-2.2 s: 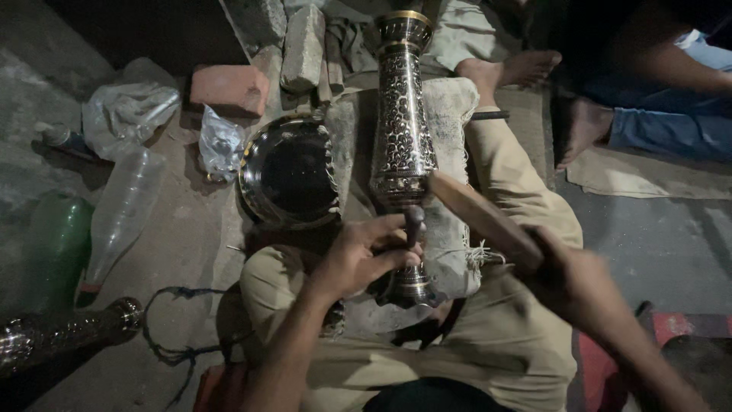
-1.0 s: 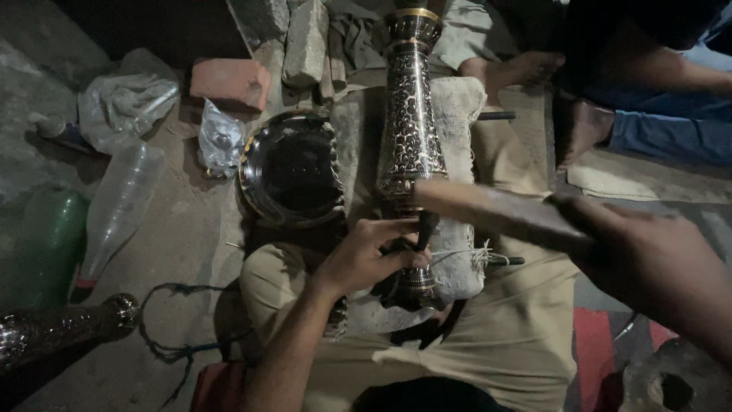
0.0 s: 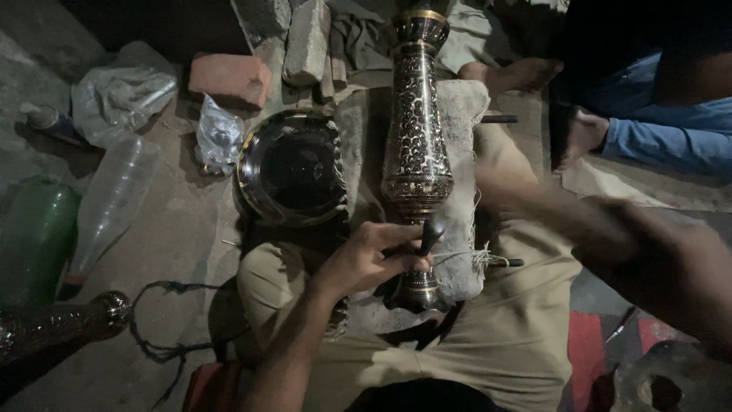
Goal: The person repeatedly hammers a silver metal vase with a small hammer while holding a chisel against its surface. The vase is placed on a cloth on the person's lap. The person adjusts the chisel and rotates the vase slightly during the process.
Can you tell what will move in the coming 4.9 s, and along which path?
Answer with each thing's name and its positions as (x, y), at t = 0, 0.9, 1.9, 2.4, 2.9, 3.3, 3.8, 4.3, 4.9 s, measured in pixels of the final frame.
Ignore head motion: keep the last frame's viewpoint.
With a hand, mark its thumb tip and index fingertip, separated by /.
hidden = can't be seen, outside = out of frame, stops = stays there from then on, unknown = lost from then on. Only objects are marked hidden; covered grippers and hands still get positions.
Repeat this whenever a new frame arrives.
engraved metal vase: (417, 157) (417, 157) (407, 132) (406, 134) (406, 134) (407, 135) stops
dark metal chisel: (428, 240) (433, 251) (362, 203) (424, 199) (375, 217) (387, 202) (378, 204) (412, 209) (424, 207)
wooden mallet stick: (549, 209) (524, 251) (398, 268) (512, 211) (437, 197) (470, 156) (450, 254) (497, 216) (581, 147)
left hand: (423, 267)/(436, 224) (422, 277)/(440, 251) (398, 216)/(374, 190) (425, 228)/(427, 188) (385, 242)/(378, 214) (393, 217)/(379, 187) (382, 231)/(374, 210) (422, 239)/(416, 200) (420, 241)/(425, 208)
right hand: (585, 250)/(586, 198) (618, 290)/(595, 246) (447, 283)/(450, 253) (500, 272)/(523, 230) (459, 267)/(466, 214) (444, 217)/(458, 189) (451, 293)/(462, 238) (483, 286)/(500, 236) (538, 224)/(551, 182)

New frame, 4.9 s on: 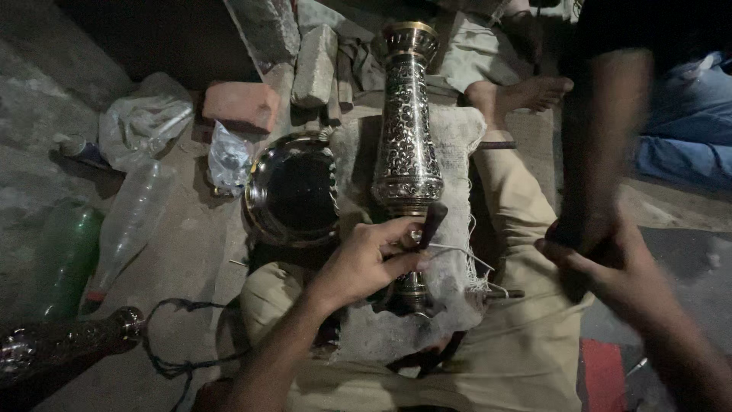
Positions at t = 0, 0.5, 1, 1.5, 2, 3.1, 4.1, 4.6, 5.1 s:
dark metal chisel: (429, 228) (427, 227) (429, 229) (431, 232) (442, 247) (429, 235) (429, 237) (426, 238) (444, 254)
wooden mallet stick: (597, 166) (520, 210) (538, 221) (560, 191) (540, 239) (501, 227) (542, 210) (515, 240) (593, 252)
left hand: (425, 263)/(431, 228) (423, 262)/(430, 228) (427, 264)/(434, 240) (422, 264)/(425, 227) (430, 277)/(446, 235) (415, 266)/(421, 239) (418, 264)/(421, 235) (416, 270)/(421, 233) (422, 282)/(441, 248)
right hand: (551, 246)/(566, 202) (569, 258)/(562, 211) (553, 260)/(558, 209) (571, 250)/(574, 198) (590, 279)/(598, 237) (543, 279)/(548, 225) (533, 278)/(545, 223) (570, 288)/(572, 239) (556, 308)/(578, 265)

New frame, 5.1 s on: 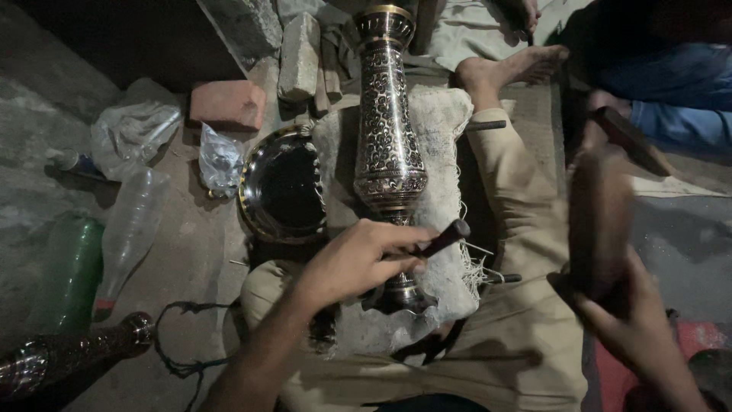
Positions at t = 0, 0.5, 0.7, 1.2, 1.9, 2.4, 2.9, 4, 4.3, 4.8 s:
dark metal chisel: (443, 240) (364, 222) (347, 227) (392, 223) (409, 226) (411, 223) (414, 225) (424, 243) (411, 228) (426, 224)
wooden mallet stick: (598, 227) (483, 313) (380, 347) (483, 212) (488, 199) (507, 166) (511, 177) (518, 226) (542, 237) (592, 165)
left hand: (423, 269)/(440, 234) (391, 251)/(386, 220) (384, 248)/(366, 218) (404, 256)/(403, 221) (416, 257)/(421, 223) (413, 259)/(416, 228) (418, 260)/(422, 231) (418, 268)/(435, 245) (417, 260)/(426, 226) (422, 259)/(424, 220)
right hand: (563, 285)/(583, 240) (501, 333)/(505, 286) (446, 333)/(429, 306) (495, 268)/(516, 219) (569, 233)/(550, 185) (539, 230)/(538, 158) (550, 228)/(544, 163) (600, 261)/(577, 204) (605, 270)/(606, 216) (551, 235)/(577, 186)

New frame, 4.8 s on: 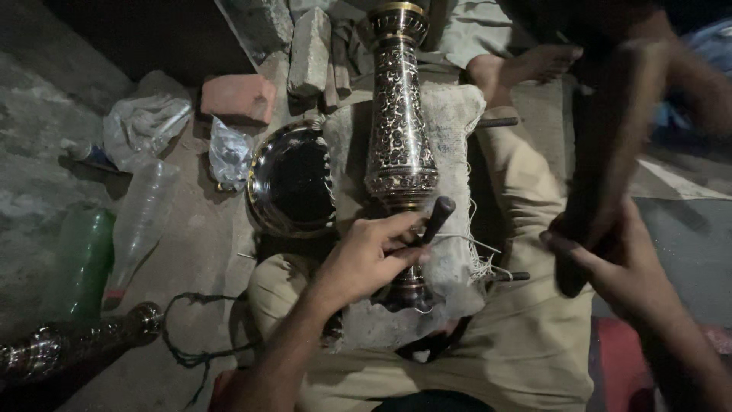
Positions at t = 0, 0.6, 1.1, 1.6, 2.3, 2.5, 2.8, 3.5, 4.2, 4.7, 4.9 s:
dark metal chisel: (433, 222) (433, 222) (433, 225) (431, 226) (450, 248) (435, 242) (364, 224) (435, 221) stops
wooden mallet stick: (604, 166) (534, 213) (561, 179) (537, 206) (631, 235) (552, 270) (392, 355) (510, 198) (522, 214) (566, 181) (568, 185)
left hand: (428, 256)/(432, 217) (424, 256)/(429, 221) (424, 257)/(426, 221) (424, 259)/(429, 219) (431, 274)/(452, 235) (425, 264)/(438, 232) (398, 250)/(384, 219) (431, 257)/(434, 213) (432, 255)/(434, 222) stops
right hand: (560, 236)/(588, 187) (555, 254)/(564, 204) (563, 254)/(576, 179) (575, 256)/(584, 197) (594, 290)/(614, 243) (575, 322)/(575, 265) (467, 337)/(448, 307) (545, 265)/(564, 210) (573, 259)/(578, 195) (576, 268)/(579, 200) (577, 265)/(582, 210)

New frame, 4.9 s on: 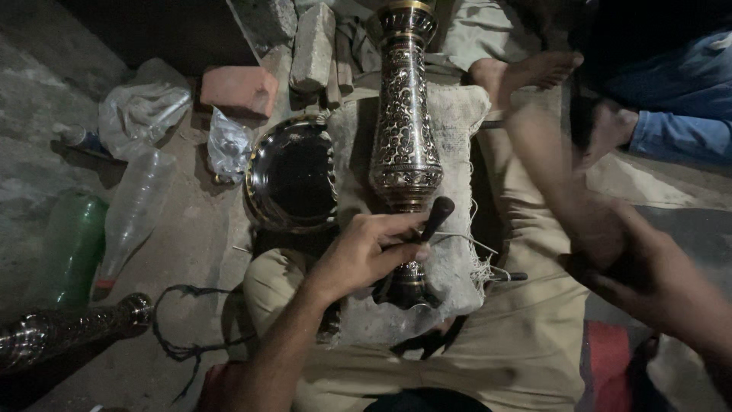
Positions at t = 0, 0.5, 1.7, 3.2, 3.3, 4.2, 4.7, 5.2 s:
engraved metal vase: (406, 151) (406, 151) (406, 151) (406, 151) (406, 156) (428, 318) (428, 332) (429, 338)
dark metal chisel: (433, 221) (433, 224) (417, 224) (385, 244) (380, 240) (365, 208) (347, 170) (425, 144)
wooden mallet stick: (564, 189) (573, 217) (627, 280) (677, 346) (677, 346) (677, 346) (677, 346) (657, 308)
left hand: (424, 255)/(429, 219) (426, 255)/(430, 220) (409, 255)/(424, 225) (398, 233)/(389, 225) (397, 227)/(387, 223) (381, 208)/(378, 187) (365, 173)/(360, 152) (422, 172)/(430, 136)
right hand: (569, 268)/(576, 215) (580, 264)/(582, 206) (635, 298)/(637, 270) (471, 215)/(469, 175) (445, 286)/(429, 251) (446, 59)/(461, 12) (437, 60)/(458, 11) (454, 88)/(482, 42)

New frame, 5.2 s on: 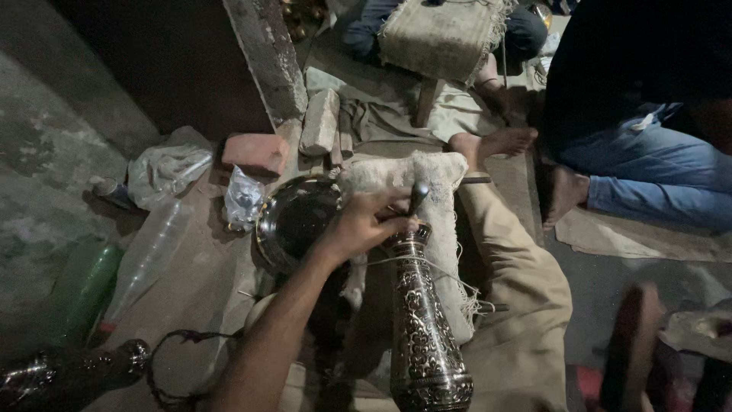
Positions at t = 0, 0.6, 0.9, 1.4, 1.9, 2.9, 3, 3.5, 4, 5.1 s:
dark metal chisel: (415, 200) (419, 203) (420, 203) (422, 205) (425, 208) (430, 205) (429, 205) (424, 204) (424, 206) (382, 194)
wooden mallet stick: (633, 347) (526, 182) (514, 188) (510, 193) (516, 205) (523, 222) (581, 200) (524, 210) (497, 216) (490, 287)
left hand: (414, 224)/(419, 194) (416, 229)/(421, 193) (416, 230)/(425, 195) (417, 230)/(429, 199) (415, 233)/(428, 198) (420, 233)/(431, 198) (419, 232)/(431, 200) (413, 230)/(429, 196) (414, 231)/(427, 201) (396, 212)/(396, 187)
right hand: (438, 155)/(459, 121) (537, 245)/(548, 184) (549, 246)/(548, 189) (548, 256)/(548, 198) (559, 261)/(565, 202) (514, 280)/(537, 234) (522, 267)/(547, 223) (528, 258)/(542, 211) (526, 266)/(539, 222) (490, 360)/(502, 302)

